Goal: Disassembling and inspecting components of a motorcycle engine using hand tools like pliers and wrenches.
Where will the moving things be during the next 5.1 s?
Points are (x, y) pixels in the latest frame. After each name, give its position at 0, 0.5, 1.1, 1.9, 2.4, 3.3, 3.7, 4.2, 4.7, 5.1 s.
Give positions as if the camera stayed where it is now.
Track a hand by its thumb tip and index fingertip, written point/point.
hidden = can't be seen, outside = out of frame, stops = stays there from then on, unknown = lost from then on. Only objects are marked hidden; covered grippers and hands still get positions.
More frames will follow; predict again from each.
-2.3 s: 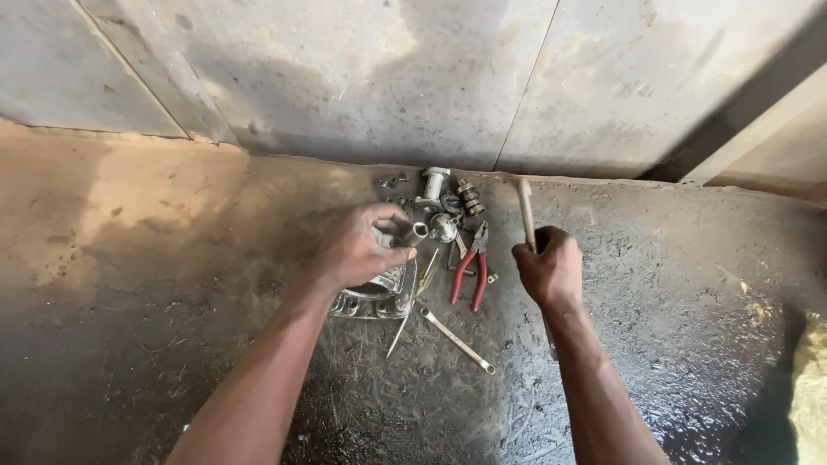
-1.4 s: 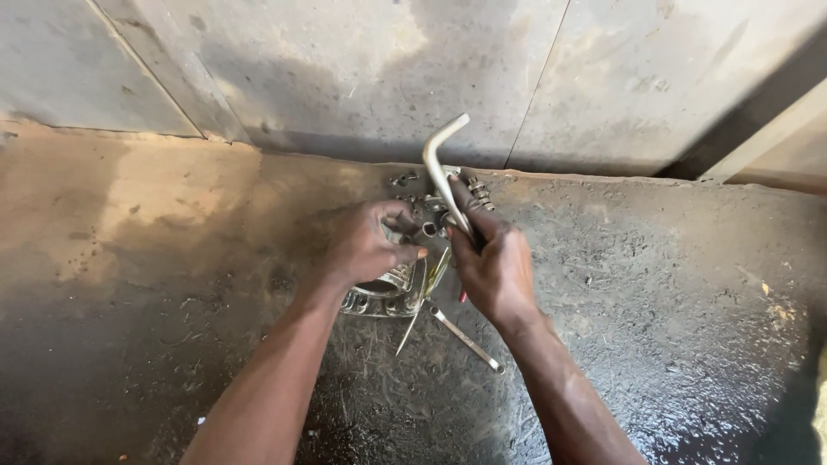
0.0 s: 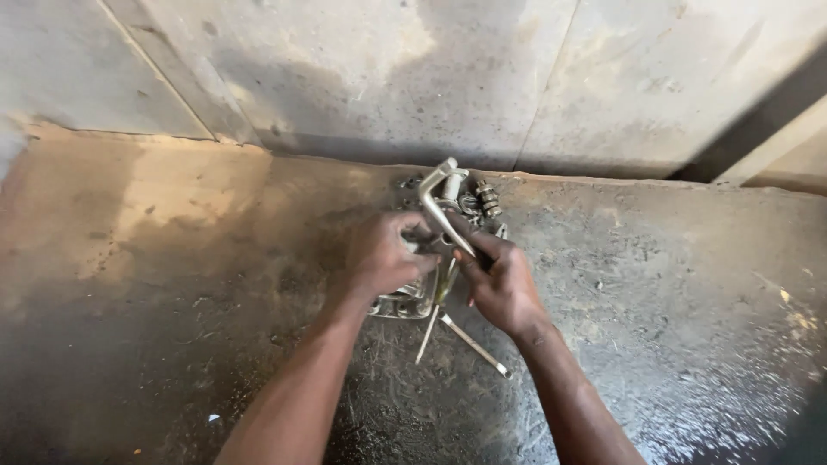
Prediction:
L-shaped steel socket wrench handle: (461, 243) (468, 222) (464, 241) (503, 210) (467, 225) (511, 188) (476, 228) (485, 207) (454, 237) (462, 232)
steel socket: (439, 243) (448, 230) (442, 245) (447, 242) (451, 240) (452, 239) (452, 239) (442, 223) (434, 242) (444, 240)
finned metal cylinder head: (404, 289) (419, 287) (415, 290) (418, 288) stops
left hand: (440, 265)/(433, 245) (452, 251)/(442, 233) (448, 256)/(449, 243) (448, 259)/(448, 240) (447, 260)/(447, 243) (446, 254)/(450, 239) (447, 257)/(446, 236) (442, 238)/(448, 225) (441, 251)/(447, 237) (446, 256)/(445, 243)
right hand: (456, 252)/(451, 262) (475, 234)/(464, 250) (461, 245)/(451, 239) (509, 209)/(494, 165) (477, 232)/(457, 193) (520, 185)/(515, 136) (482, 237)/(467, 204) (493, 208)/(483, 173) (466, 247)/(448, 214) (472, 239)/(454, 206)

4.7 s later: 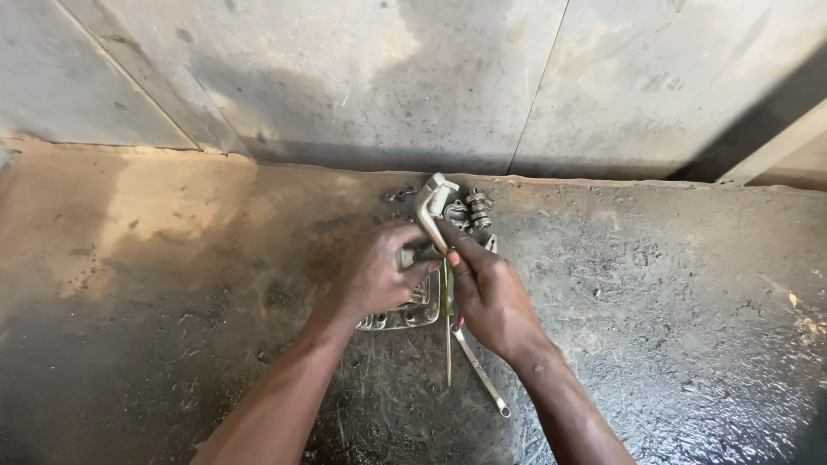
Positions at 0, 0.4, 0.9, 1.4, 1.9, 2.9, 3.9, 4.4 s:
L-shaped steel socket wrench handle: (443, 249) (451, 245) (444, 261) (461, 251) (548, 203) (550, 114) (571, 153) (539, 119)
steel socket: (424, 253) (434, 251) (426, 253) (424, 229) (437, 248) (440, 248) (426, 253) (425, 246)
left hand: (431, 263)/(438, 248) (437, 268)/(436, 254) (440, 264)/(437, 247) (430, 247)/(428, 220) (437, 259)/(440, 238) (445, 260)/(441, 232) (371, 251)/(382, 242) (377, 246)/(388, 234)
right hand: (455, 261)/(436, 225) (461, 253)/(443, 217) (454, 272)/(442, 230) (472, 258)/(459, 225) (597, 150)/(530, 179) (609, 75)/(534, 124) (628, 103)/(561, 149) (575, 59)/(518, 117)

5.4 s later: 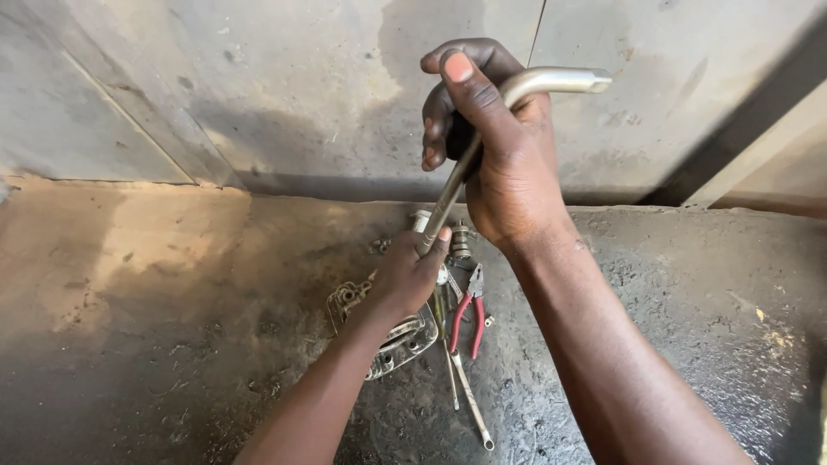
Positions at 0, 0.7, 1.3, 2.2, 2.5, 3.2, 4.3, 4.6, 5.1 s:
L-shaped steel socket wrench handle: (465, 161) (453, 172) (458, 154) (444, 180) (435, 211) (461, 180) (489, 187) (469, 167) (462, 198)
left hand: (449, 230)/(424, 275) (447, 225)/(436, 268) (456, 236)/(425, 269) (451, 244)/(425, 275) (454, 248)/(428, 274) (458, 241)/(433, 273) (466, 240)/(438, 275) (459, 243)/(439, 280) (448, 244)/(425, 271)
right hand: (451, 62)/(432, 73) (482, 113)/(465, 26) (545, 22)/(391, 49) (358, 29)/(351, 177) (335, 110)/(361, 202) (409, 60)/(404, 156) (506, 72)/(412, 165) (530, 43)/outside (467, 5)/(329, 160)

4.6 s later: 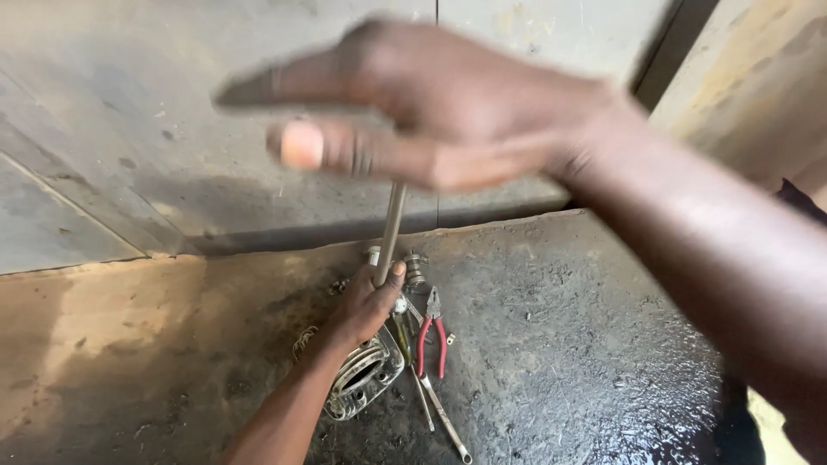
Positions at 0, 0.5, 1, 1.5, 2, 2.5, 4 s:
L-shaped steel socket wrench handle: (397, 200) (380, 229) (376, 217) (380, 217) (387, 233) (395, 198) (390, 202)
left hand: (399, 268)/(388, 304) (390, 270)/(375, 299) (386, 274)/(374, 307) (391, 279)/(375, 316) (396, 289)/(372, 319) (392, 285)/(378, 318) (391, 285)/(373, 325)
right hand: (297, 150)/(227, 105) (262, 134)/(244, 218) (265, 81)/(280, 183) (261, 76)/(283, 174) (242, 122)/(277, 176) (218, 98)/(215, 147) (227, 164)/(283, 175)

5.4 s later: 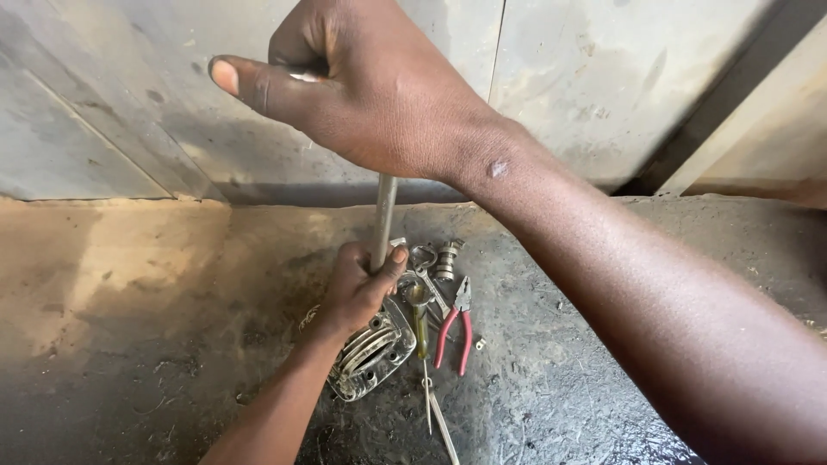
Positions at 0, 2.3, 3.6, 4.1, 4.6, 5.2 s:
L-shaped steel socket wrench handle: (386, 191) (424, 172) (393, 198) (486, 216) (574, 231) (541, 235)
steel socket: hidden hidden hidden (369, 308) (383, 274) (384, 311)
left hand: (405, 258)/(390, 288) (411, 259)/(389, 293) (389, 275)/(386, 266) (388, 335)/(351, 289) (377, 345)/(361, 302) (389, 325)/(381, 310)
right hand: (215, 71)/(345, 86) (259, 18)/(280, 78) (293, 48)/(311, 119) (397, 232)/(374, 276) (460, 211)/(424, 255) (448, 232)/(420, 272)

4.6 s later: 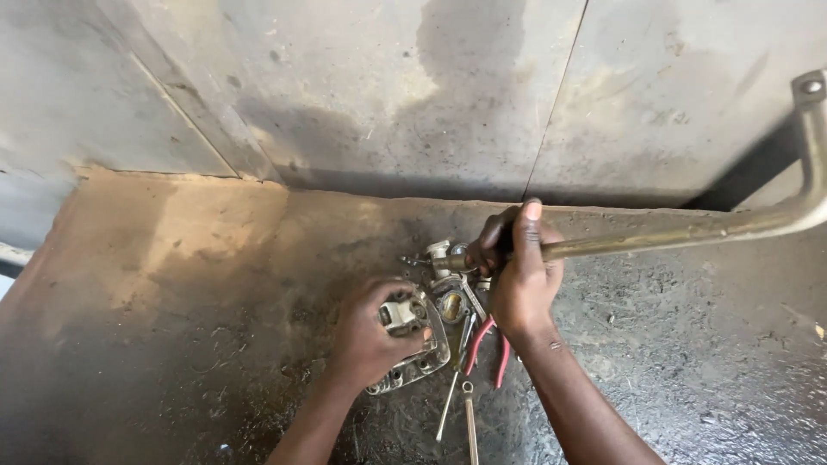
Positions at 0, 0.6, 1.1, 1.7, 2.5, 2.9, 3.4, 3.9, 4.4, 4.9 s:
L-shaped steel socket wrench handle: (659, 238) (618, 239) (586, 191) (488, 247) (437, 255) (426, 256) (461, 265) (446, 277) stops
steel socket: (448, 264) (438, 301) (428, 291) (436, 293) (428, 291) (424, 290) (440, 282) (435, 285) (433, 292) (431, 279)
left hand: (426, 335)/(413, 290) (438, 316)/(431, 301) (430, 308)/(428, 300) (436, 306)/(430, 299) (400, 308)/(420, 271) (433, 304)/(434, 285) (430, 307)/(435, 281) (436, 305)/(429, 282) (445, 302)/(431, 279) (430, 299)/(425, 270)
right hand: (534, 207)/(490, 248) (516, 228)/(484, 265) (493, 196)/(462, 241) (449, 279)/(446, 293) (428, 290)/(433, 294) (427, 271)/(426, 290) (457, 301)/(453, 304) (455, 305)/(442, 279) (456, 307)/(444, 265) (456, 305)/(450, 266)

